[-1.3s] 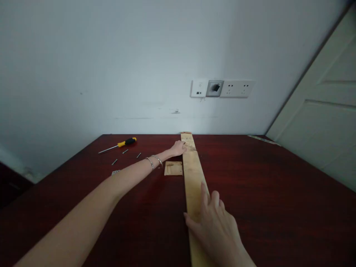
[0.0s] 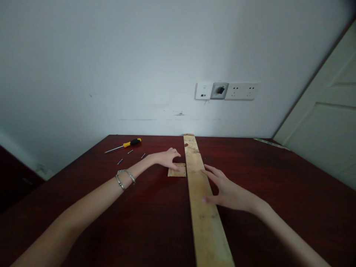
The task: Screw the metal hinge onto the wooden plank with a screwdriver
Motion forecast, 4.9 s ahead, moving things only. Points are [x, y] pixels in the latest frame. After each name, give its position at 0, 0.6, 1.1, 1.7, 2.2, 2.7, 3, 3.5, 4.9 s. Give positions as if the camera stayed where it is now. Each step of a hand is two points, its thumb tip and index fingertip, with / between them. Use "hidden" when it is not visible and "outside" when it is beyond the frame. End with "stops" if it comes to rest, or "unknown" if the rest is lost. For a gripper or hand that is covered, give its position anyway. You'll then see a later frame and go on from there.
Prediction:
small metal hinge: [121, 173] [121, 173] [121, 173] [121, 173] [121, 173] [121, 176] [121, 176] [121, 176] [149, 153]
left hand: [180, 171]/[180, 157] [175, 179]/[176, 164] [175, 180]/[175, 164] [134, 163]/[135, 157] [116, 182]/[119, 171] [119, 181]/[122, 172] [120, 181]/[122, 173] [121, 181]/[122, 174] [149, 159]/[150, 151]
right hand: [203, 200]/[200, 170] [199, 188]/[199, 162] [199, 188]/[199, 162] [175, 171]/[174, 163] [150, 180]/[147, 174] [160, 178]/[156, 174] [161, 178]/[157, 174] [163, 178]/[160, 175] [177, 160]/[173, 157]

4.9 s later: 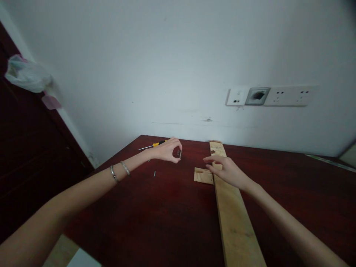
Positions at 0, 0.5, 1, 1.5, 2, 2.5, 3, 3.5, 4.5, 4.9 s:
small metal hinge: [180, 154] [219, 150] [221, 154] [222, 154] [220, 152] [220, 153] [221, 154] [218, 154] [218, 156] [221, 151]
left hand: [179, 160]/[180, 152] [218, 159]/[221, 148] [217, 162]/[222, 150] [219, 164]/[223, 151] [217, 160]/[223, 149] [216, 160]/[223, 150] [214, 156]/[218, 150] [213, 156]/[216, 155] [220, 153]/[216, 154] [221, 163]/[222, 147]
right hand: [207, 165]/[203, 161] [226, 151]/[222, 148] [223, 152]/[214, 150] [223, 153]/[215, 150] [221, 154]/[220, 155] [220, 156]/[221, 156] [221, 154]/[222, 155] [220, 155]/[220, 156] [218, 158]/[219, 155] [223, 154]/[221, 148]

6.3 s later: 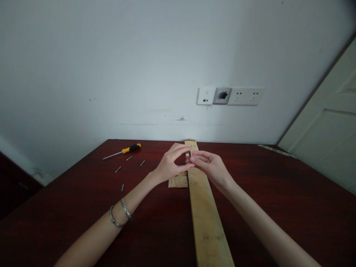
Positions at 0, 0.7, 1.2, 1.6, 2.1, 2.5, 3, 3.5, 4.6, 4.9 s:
left hand: [194, 164]/[194, 152] [194, 167]/[193, 152] [194, 168]/[196, 152] [194, 167]/[196, 153] [191, 164]/[194, 150] [191, 162]/[192, 151] [190, 159]/[189, 158] [189, 156]/[189, 157] [187, 170]/[191, 152] [185, 170]/[189, 153]
right hand: [191, 159]/[190, 155] [191, 160]/[190, 155] [191, 160]/[190, 156] [193, 160]/[191, 157] [195, 157]/[191, 154] [194, 157]/[193, 155] [193, 157]/[192, 156] [193, 162]/[190, 145] [192, 167]/[188, 154] [190, 168]/[187, 158]

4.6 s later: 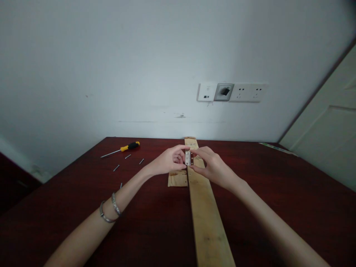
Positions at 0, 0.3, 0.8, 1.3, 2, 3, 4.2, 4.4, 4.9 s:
small metal hinge: [189, 158] [188, 159] [188, 162] [188, 169] [188, 177] stops
left hand: [187, 169]/[191, 150] [185, 169]/[189, 151] [187, 171]/[191, 157] [186, 178]/[186, 167] [187, 186]/[187, 175] stops
right hand: [192, 166]/[188, 153] [190, 166]/[186, 156] [190, 169]/[186, 158] [191, 177]/[188, 166] [193, 183]/[190, 175] stops

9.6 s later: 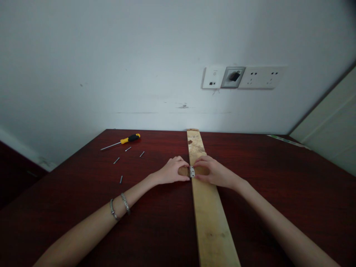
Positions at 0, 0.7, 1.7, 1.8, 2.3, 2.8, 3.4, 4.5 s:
left hand: [190, 181]/[190, 168] [190, 181]/[190, 167] [158, 139]/[160, 137] [150, 142]/[151, 141] [146, 167]/[145, 163] [176, 179]/[178, 164] [180, 187]/[183, 164] [182, 185]/[186, 164]
right hand: [196, 176]/[192, 169] [197, 172]/[194, 167] [208, 157]/[203, 155] [207, 157]/[202, 156] [199, 169]/[196, 162] [194, 178]/[191, 169] stops

